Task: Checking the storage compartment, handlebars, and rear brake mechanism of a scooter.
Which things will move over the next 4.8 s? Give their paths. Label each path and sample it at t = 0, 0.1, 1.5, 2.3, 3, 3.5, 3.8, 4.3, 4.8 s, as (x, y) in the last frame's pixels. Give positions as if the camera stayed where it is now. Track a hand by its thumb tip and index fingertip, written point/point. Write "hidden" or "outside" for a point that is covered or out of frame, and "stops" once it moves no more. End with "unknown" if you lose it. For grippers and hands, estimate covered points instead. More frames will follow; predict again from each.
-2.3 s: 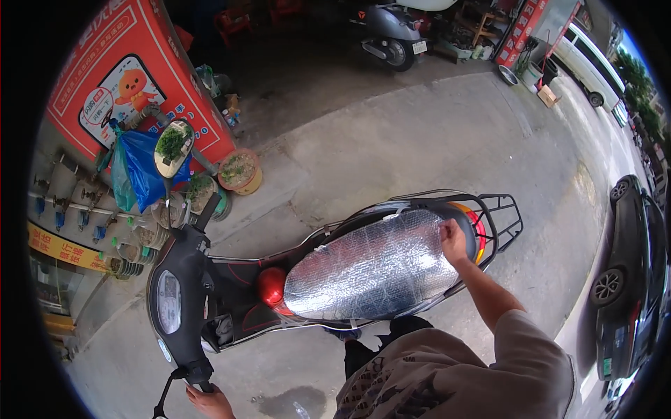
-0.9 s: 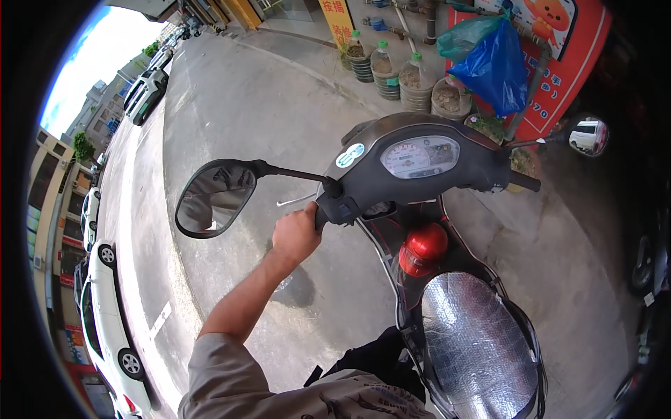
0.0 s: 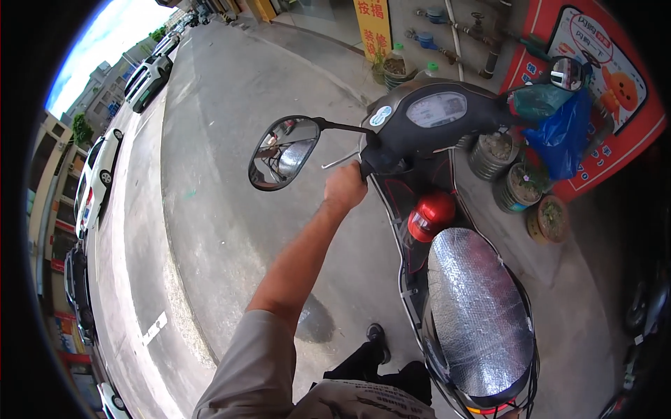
black scooter with silver seat cover: (449, 246) (447, 243) (510, 265) (553, 260) (548, 256) (536, 242) (519, 234) (506, 233) (490, 236)
left hand: (360, 179)/(355, 173) (365, 187)/(357, 181) (414, 258)/(413, 267) (403, 259)/(408, 281) (355, 301)/(354, 299) (376, 294)/(372, 301) (410, 276)/(408, 284) (434, 229)/(432, 237) (405, 238)/(403, 244)
right hand: (533, 387)/(523, 396) (528, 387)/(519, 395) (597, 328)/(591, 335) (622, 266)/(616, 275) (624, 276)/(618, 285) (616, 275)/(612, 285) (619, 281)/(616, 292) (623, 305)/(617, 316) (609, 320)/(605, 329)

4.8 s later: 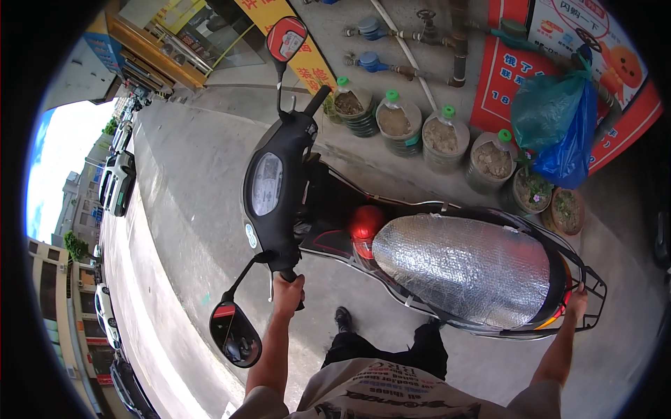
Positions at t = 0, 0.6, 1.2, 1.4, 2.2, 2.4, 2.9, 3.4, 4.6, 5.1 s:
left hand: (302, 278)/(299, 285) (259, 266)/(253, 267) (252, 263)/(248, 263) (250, 262)/(246, 261) (257, 268)/(252, 272) (260, 270)/(255, 273) (259, 271)/(253, 272) (249, 276)/(245, 275) (307, 272)/(305, 279) (343, 261)/(342, 269)
right hand: (582, 282)/(581, 290) (578, 277)/(577, 286) (559, 305)/(573, 303) (557, 307)/(577, 301) (552, 316)/(565, 316) (532, 317)/(529, 320) (527, 315)/(521, 319) (525, 316)/(524, 318) (514, 324)/(506, 329) (370, 239)/(370, 244)

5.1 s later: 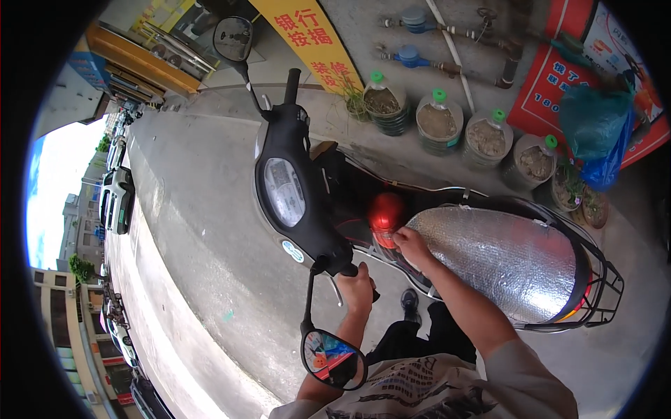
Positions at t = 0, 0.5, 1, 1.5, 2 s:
black scooter with silver seat cover: (419, 241) (411, 228) (418, 221) (412, 226) (430, 226)
left hand: (365, 265)/(364, 274) (365, 274)/(361, 283) (367, 271)/(362, 281) (353, 283)/(349, 290) (350, 274)/(346, 279)
right hand: (394, 235)/(395, 240) (318, 183)/(325, 185) (321, 184)/(322, 189) (320, 186)/(323, 188) (363, 209)/(365, 212)

